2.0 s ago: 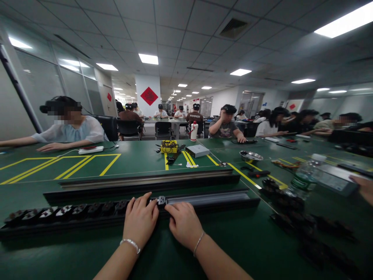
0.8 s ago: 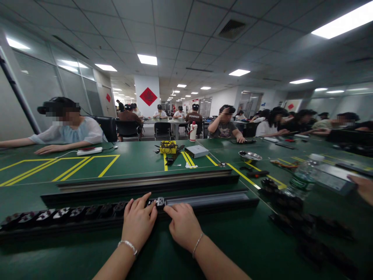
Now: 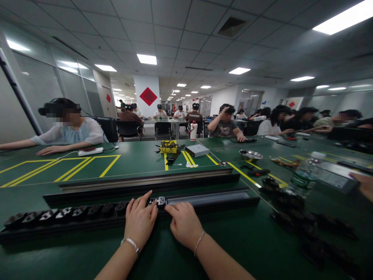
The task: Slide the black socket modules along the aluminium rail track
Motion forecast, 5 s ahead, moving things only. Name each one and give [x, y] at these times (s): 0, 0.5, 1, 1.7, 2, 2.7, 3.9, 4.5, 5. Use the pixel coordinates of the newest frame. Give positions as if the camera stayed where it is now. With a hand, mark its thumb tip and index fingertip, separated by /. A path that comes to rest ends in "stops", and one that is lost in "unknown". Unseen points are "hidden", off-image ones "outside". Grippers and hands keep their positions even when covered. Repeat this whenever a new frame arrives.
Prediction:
left hand: [155, 206]/[158, 202] [156, 207]/[157, 207] [156, 206]/[157, 206] [158, 206]/[160, 207] [160, 208]/[163, 207] [160, 209]/[161, 203] [162, 210]/[163, 203] stops

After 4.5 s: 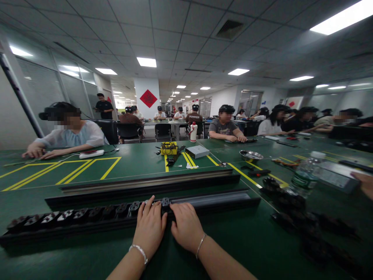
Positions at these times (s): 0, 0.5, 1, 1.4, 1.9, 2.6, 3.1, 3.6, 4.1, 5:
left hand: [165, 213]/[163, 205] [164, 213]/[163, 207] [165, 219]/[164, 200] [165, 219]/[164, 200] [165, 219]/[164, 200] [166, 219]/[165, 200] [166, 219]/[167, 199] [164, 221]/[163, 203] stops

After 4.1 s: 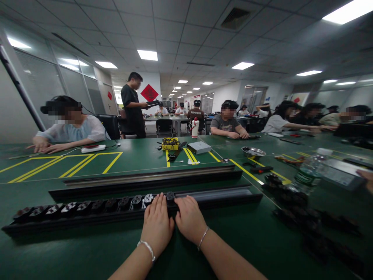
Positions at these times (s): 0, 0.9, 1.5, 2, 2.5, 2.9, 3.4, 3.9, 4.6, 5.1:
left hand: [167, 216]/[165, 197] [166, 216]/[167, 197] [166, 217]/[167, 197] [167, 216]/[169, 197] [168, 211]/[167, 200] [166, 209]/[168, 202] stops

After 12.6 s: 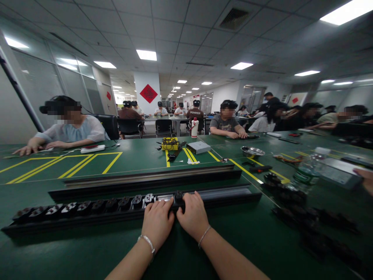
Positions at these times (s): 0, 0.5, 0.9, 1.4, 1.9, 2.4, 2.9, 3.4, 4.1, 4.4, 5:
right hand: [183, 208]/[182, 204] [183, 208]/[182, 205] [183, 208]/[182, 204] [183, 208]/[183, 204] [184, 206]/[183, 204] [184, 205]/[183, 205] [183, 200]/[184, 201] [179, 198]/[181, 190] stops

